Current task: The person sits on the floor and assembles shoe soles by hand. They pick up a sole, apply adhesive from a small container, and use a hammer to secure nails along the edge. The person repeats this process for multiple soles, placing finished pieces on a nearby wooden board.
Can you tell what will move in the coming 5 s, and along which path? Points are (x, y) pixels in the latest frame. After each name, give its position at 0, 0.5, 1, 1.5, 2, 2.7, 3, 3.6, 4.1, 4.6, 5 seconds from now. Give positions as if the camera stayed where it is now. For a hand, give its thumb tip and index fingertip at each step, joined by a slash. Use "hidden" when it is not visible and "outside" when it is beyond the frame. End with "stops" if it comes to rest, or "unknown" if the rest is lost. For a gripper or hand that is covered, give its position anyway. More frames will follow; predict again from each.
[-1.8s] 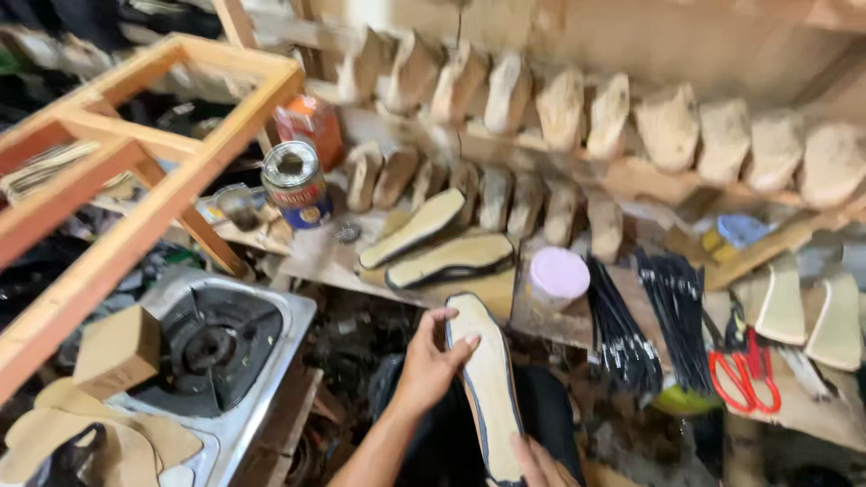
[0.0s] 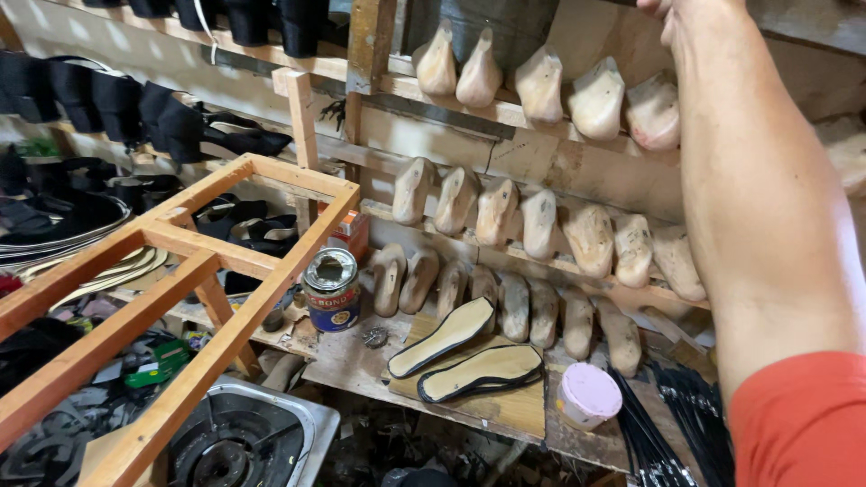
beige insole with black edging: (480, 369) (480, 369) (480, 369) (480, 369) (480, 369) (468, 378) (471, 381) (478, 377) (498, 381) outside outside

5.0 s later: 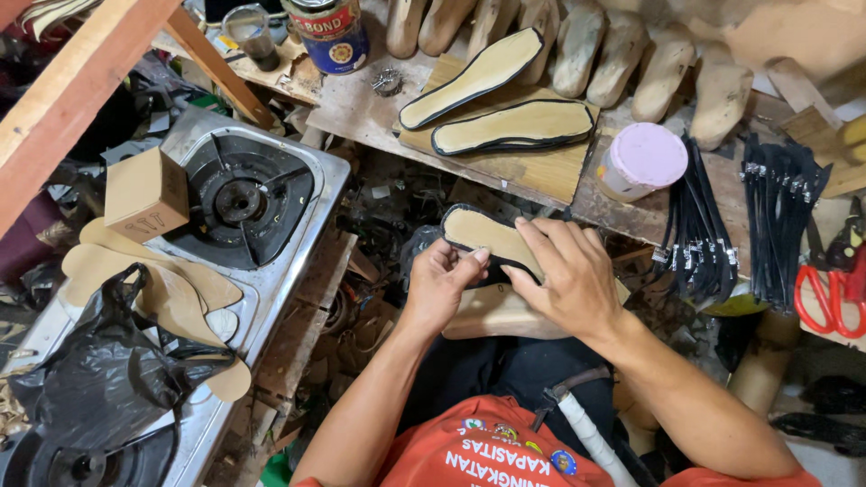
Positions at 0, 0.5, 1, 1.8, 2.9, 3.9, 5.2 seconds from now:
beige insole with black edging: (528, 252) (519, 264) (526, 264) (523, 270) (532, 269) (538, 266) (560, 121)
left hand: (483, 253)/(483, 250) (485, 261)/(482, 259) (479, 270)/(478, 278) (461, 255)/(469, 240) (472, 257)/(472, 239) (459, 256)/(462, 242) (536, 211)/(537, 184)
right hand: (511, 272)/(523, 218) (504, 289)/(514, 236) (514, 288)/(525, 238) (514, 300)/(528, 246) (531, 280)/(526, 261) (650, 301)/(661, 293) (604, 177)/(641, 127)

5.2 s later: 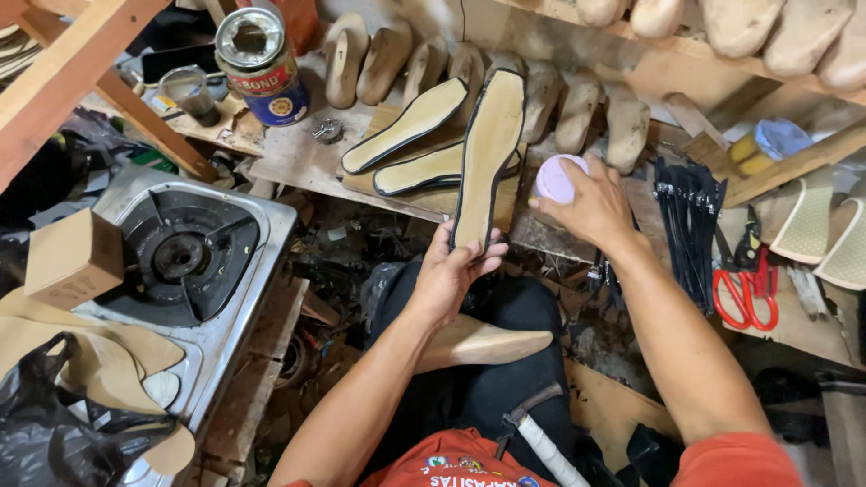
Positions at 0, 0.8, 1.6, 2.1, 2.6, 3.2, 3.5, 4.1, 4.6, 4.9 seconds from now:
beige insole with black edging: (486, 162) (493, 154) (458, 129) (444, 139) stops
small plastic glue jar: (558, 198) (558, 198) (558, 198) (558, 198) (546, 196) (548, 198) (549, 197) (551, 201) (544, 200) (544, 230)
round pink lid: (563, 179) (560, 178) (558, 176) (553, 174) (552, 171) (551, 171) (551, 170) (555, 167) (562, 158) (561, 191)
left hand: (474, 245)/(473, 220) (511, 226)/(509, 203) (471, 186)/(474, 179) (550, 240)/(523, 167) (561, 232)/(531, 162) (560, 233)/(526, 165) (569, 234)/(529, 169) (566, 233)/(532, 178) (509, 187)/(542, 170) (514, 213)/(555, 202)
right hand: (536, 209)/(563, 162) (532, 201)/(558, 161) (524, 202)/(556, 160) (528, 202)/(554, 149) (537, 207)/(548, 157) (540, 220)/(544, 161) (540, 214)/(560, 154) (543, 221)/(553, 161) (541, 208)/(571, 146) (535, 239)/(557, 182)

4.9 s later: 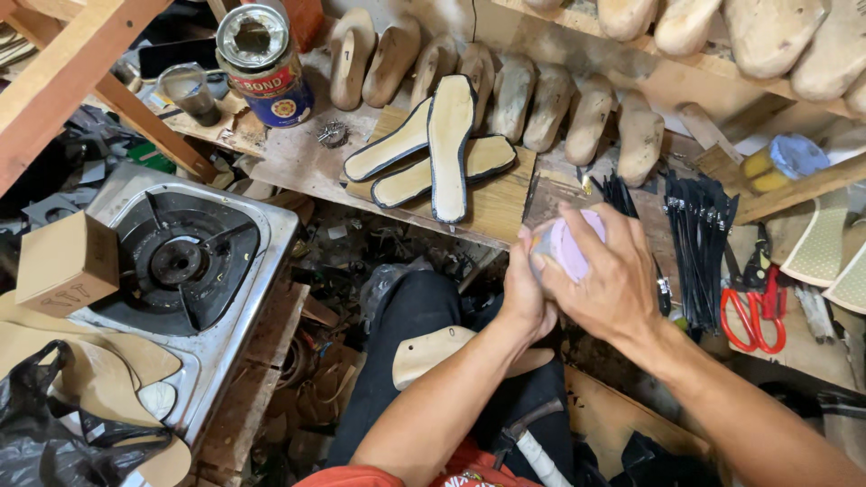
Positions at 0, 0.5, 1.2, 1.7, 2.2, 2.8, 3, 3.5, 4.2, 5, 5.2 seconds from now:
beige insole with black edging: (449, 147) (449, 147) (449, 147) (449, 147) (465, 140) (475, 171) (486, 181) (499, 199) (496, 206) outside (38, 109)
small plastic glue jar: (552, 252) (559, 259) (569, 217) stops
round pink lid: (579, 243) (611, 263) (609, 200) (642, 215) (632, 224) stops
left hand: (521, 229)/(564, 218) (532, 230)/(579, 240) (524, 225)/(532, 217) (427, 223)/(427, 222) (453, 212)/(452, 210) (461, 251)/(460, 223) (468, 260)/(469, 231) (474, 279)/(479, 246) (472, 283)/(475, 251) (54, 105)/outside (170, 180)/(133, 141)
right hand: (543, 262)/(568, 204) (562, 306)/(574, 233) (579, 208)/(603, 170) (616, 201)/(639, 179) (549, 249)/(568, 214) (579, 245)/(596, 239) (568, 264)/(564, 249) (534, 277)/(503, 261) (535, 271)/(502, 269) (532, 314)/(521, 288) (556, 320)/(552, 293)

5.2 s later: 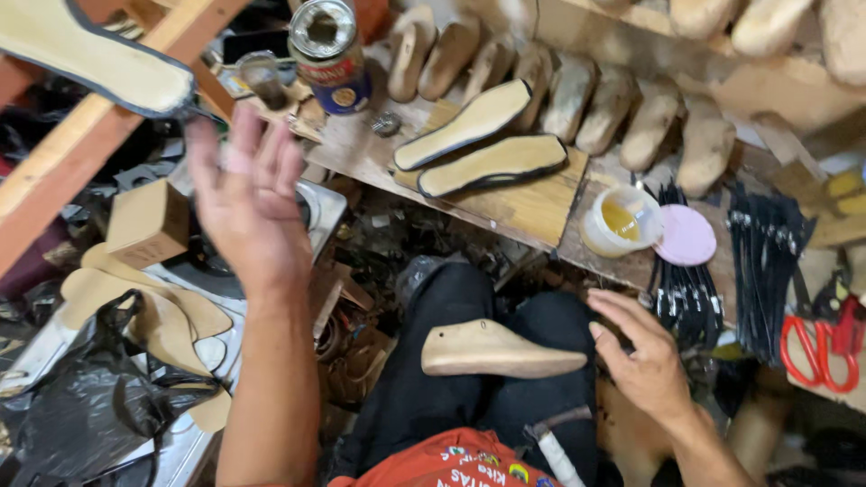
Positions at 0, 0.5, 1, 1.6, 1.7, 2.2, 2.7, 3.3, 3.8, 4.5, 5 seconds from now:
wooden shoe last: (495, 352) (509, 356) stops
beige insole with black edging: (492, 162) (492, 162) (492, 162) (492, 162) (492, 162) (492, 162) (492, 162) (492, 162) (493, 165) (575, 237) (597, 288)
round pink lid: (682, 234) (682, 234) (682, 234) (682, 234) (693, 234) (663, 206) (630, 210) stops
left hand: (242, 155)/(214, 119) (503, 371)/(504, 335) (492, 354)/(496, 325) (577, 283)/(573, 207) (600, 269)/(596, 186) (610, 263)/(594, 179) (611, 262)/(592, 180) (605, 254)/(591, 182) (462, 195)/(451, 173) (494, 258)/(512, 218) (472, 367)/(498, 326)
right hand: (595, 327)/(593, 299) (610, 408)/(617, 384) (592, 404)/(598, 395) (691, 299)/(715, 278) (668, 262)/(694, 227) (648, 234)/(663, 192) (616, 244)/(618, 204) (612, 233)/(621, 197) (563, 287)/(574, 254) (553, 293)/(559, 262) (587, 310)/(609, 259)

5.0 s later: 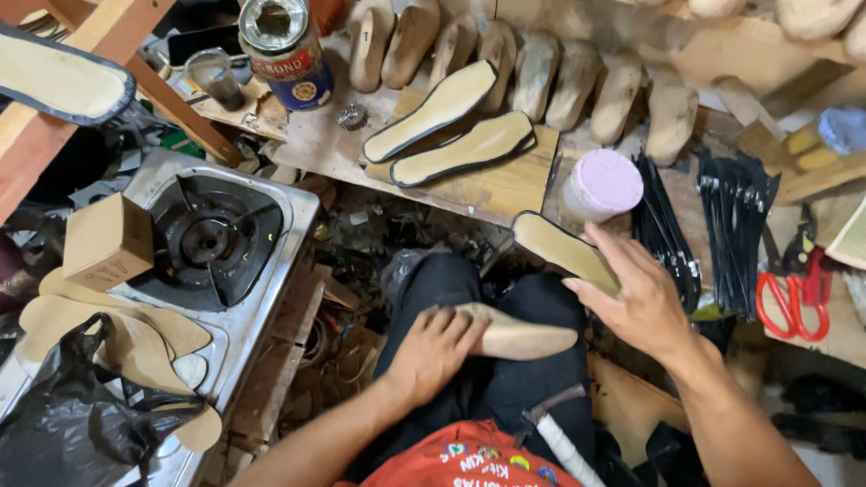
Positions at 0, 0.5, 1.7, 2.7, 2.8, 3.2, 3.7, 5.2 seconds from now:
wooden shoe last: (503, 334) (487, 307) (506, 320) (494, 306) (501, 297) (500, 314) (501, 323) (488, 320)
beige insole with black edging: (582, 261) (517, 305) (508, 310) (477, 330) (490, 318) (503, 306) (502, 307) (493, 307)
left hand: (465, 355)/(486, 311) (450, 318)/(442, 266) (465, 298)/(456, 288) (407, 321)/(410, 299) (422, 312)/(421, 292) (456, 297)/(450, 284) stops
right hand: (573, 285)/(589, 233) (514, 322)/(515, 286) (501, 331)/(498, 292) (545, 351)/(568, 311) (558, 335)/(579, 300) (498, 335)/(506, 307) (483, 277)/(491, 254) (370, 111)/(367, 113)

